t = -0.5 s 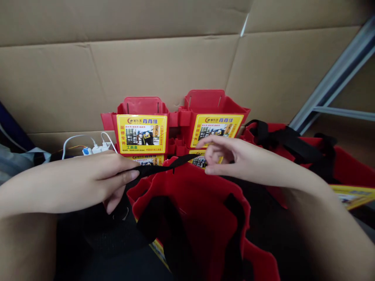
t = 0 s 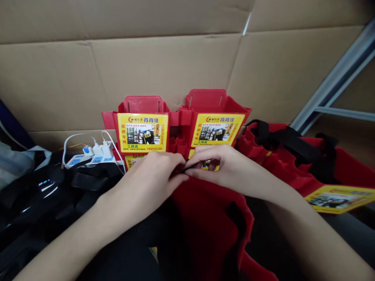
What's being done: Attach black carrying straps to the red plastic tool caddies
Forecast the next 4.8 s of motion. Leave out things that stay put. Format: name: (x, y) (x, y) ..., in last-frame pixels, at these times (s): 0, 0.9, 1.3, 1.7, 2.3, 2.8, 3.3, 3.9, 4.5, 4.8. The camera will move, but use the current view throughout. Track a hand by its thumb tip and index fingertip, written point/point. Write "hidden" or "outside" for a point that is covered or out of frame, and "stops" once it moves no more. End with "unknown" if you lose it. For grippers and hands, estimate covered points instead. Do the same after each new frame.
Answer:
red plastic tool caddy: (202, 230) (198, 223) (196, 224) (194, 222) (194, 223) (194, 224) stops
black carrying strap: (179, 169) (163, 215) (161, 200) (183, 211) (173, 208) (159, 205) (185, 209) (183, 209) (183, 215) (184, 210)
left hand: (184, 178)/(183, 168) (171, 169)/(167, 178) (167, 156)/(166, 161) (166, 164)/(177, 160) (165, 166)/(175, 164) (163, 166)/(176, 163) (162, 166)/(177, 165) (164, 168)/(183, 160) (165, 175)/(181, 181) (167, 171)/(175, 179)
right hand: (188, 169)/(182, 168) (179, 164)/(175, 165) (179, 157)/(181, 162) (220, 155)/(217, 149) (194, 166)/(181, 156) (200, 162)/(186, 153) (205, 161)/(197, 149) (184, 168)/(175, 161) (186, 168)/(175, 161) (187, 157)/(178, 156)

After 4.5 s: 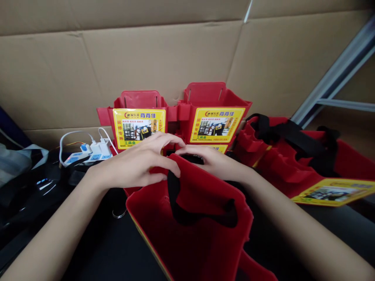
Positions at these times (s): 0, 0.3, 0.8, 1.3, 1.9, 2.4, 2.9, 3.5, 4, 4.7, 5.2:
red plastic tool caddy: (190, 222) (190, 222) (184, 231) (197, 226) (189, 224) (183, 224) (188, 224) (162, 253) (174, 234) (191, 220) (185, 202)
black carrying strap: (182, 211) (183, 206) (181, 174) (188, 186) (186, 185) (181, 197) (173, 229) (202, 215) hidden (158, 187) hidden
left hand: (163, 172)/(179, 177) (165, 167)/(173, 175) (165, 157)/(168, 169) (159, 170)/(162, 177) (175, 186)/(175, 181) (153, 190)/(153, 187) (155, 219)/(154, 231) (136, 171)/(155, 160) (150, 166)/(165, 163) (166, 144)/(175, 148) unknown
right hand: (185, 164)/(173, 157) (186, 152)/(176, 152) (201, 206)/(198, 209) (209, 179)/(198, 188) (201, 192)/(199, 196) (198, 163)/(192, 165) (173, 175)/(155, 166) (156, 169)/(139, 171) (208, 176)/(184, 182) (180, 159)/(173, 143) (187, 149)/(182, 146)

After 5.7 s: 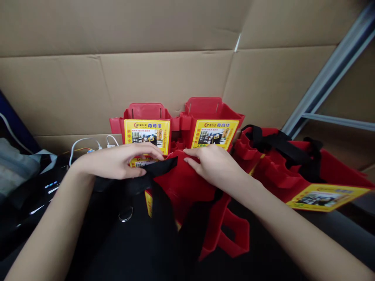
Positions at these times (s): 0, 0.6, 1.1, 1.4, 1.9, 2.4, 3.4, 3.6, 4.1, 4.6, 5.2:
black carrying strap: (149, 187) (134, 173) (125, 163) (175, 217) (181, 185) (178, 181) (184, 177) (186, 178) (181, 173) (190, 213) (163, 219)
right hand: (188, 157)/(183, 152) (191, 162)/(182, 148) (188, 162)/(179, 151) (193, 206)/(182, 200) (198, 194)/(189, 179) (178, 184)/(177, 183) (207, 186)/(214, 190) (227, 199)/(223, 187) (201, 178)/(212, 190) (215, 221)/(226, 230) (183, 209)/(189, 219)

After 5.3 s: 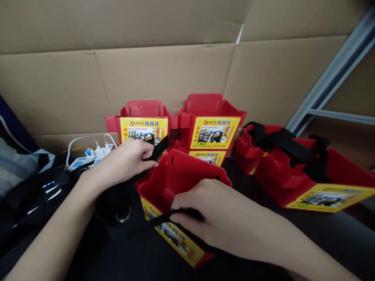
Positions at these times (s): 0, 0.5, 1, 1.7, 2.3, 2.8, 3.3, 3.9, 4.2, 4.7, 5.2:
red plastic tool caddy: (179, 207) (179, 208) (179, 207) (186, 211) (189, 210) (189, 210) (192, 212) (197, 210) (193, 210) (193, 211) (191, 209)
black carrying strap: (155, 222) (160, 218) (162, 211) (199, 205) (195, 210) (193, 210) (187, 208) (191, 198) (190, 203) (191, 198) (197, 193)
left hand: (155, 163)/(142, 164) (148, 175)/(164, 173) (149, 171)/(166, 169) (161, 170)/(172, 168) (157, 174)/(171, 172) (157, 173)/(171, 173) (154, 173)/(169, 176) (155, 170)/(168, 173) (156, 173)/(168, 176) (155, 176)/(166, 176) (164, 171)/(174, 173)
right hand: (178, 211)/(185, 223) (187, 187)/(181, 188) (190, 186)/(184, 188) (185, 153)/(174, 147) (205, 155)/(202, 154) (208, 154)/(202, 155) (217, 156)/(208, 158) (202, 159)/(193, 157) (215, 156)/(207, 155) (204, 158)/(198, 155) (210, 163)/(202, 157)

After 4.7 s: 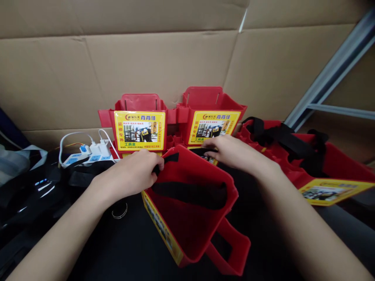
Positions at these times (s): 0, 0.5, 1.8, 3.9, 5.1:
red plastic tool caddy: (190, 207) (189, 204) (154, 225) (182, 217) (182, 217)
black carrying strap: (189, 194) (195, 189) (224, 164) (147, 202) (146, 204)
left hand: (152, 172)/(163, 172) (161, 167)/(171, 169) (158, 177)/(168, 176) (179, 171)/(178, 169) unknown
right hand: (203, 153)/(196, 150) (209, 158)/(200, 152) (247, 143)/(261, 148) unknown

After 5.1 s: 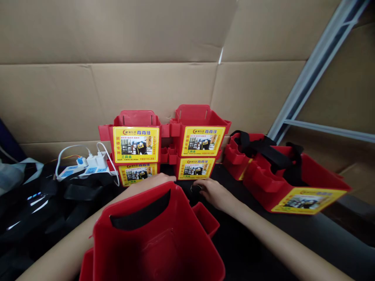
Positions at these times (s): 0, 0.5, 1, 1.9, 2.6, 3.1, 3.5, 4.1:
black carrying strap: (141, 217) (158, 201) (167, 153) (173, 166) (171, 167) (176, 157) (172, 165) (171, 166)
right hand: (200, 191)/(194, 186) (186, 188)/(188, 182) (173, 152)/(178, 158) unknown

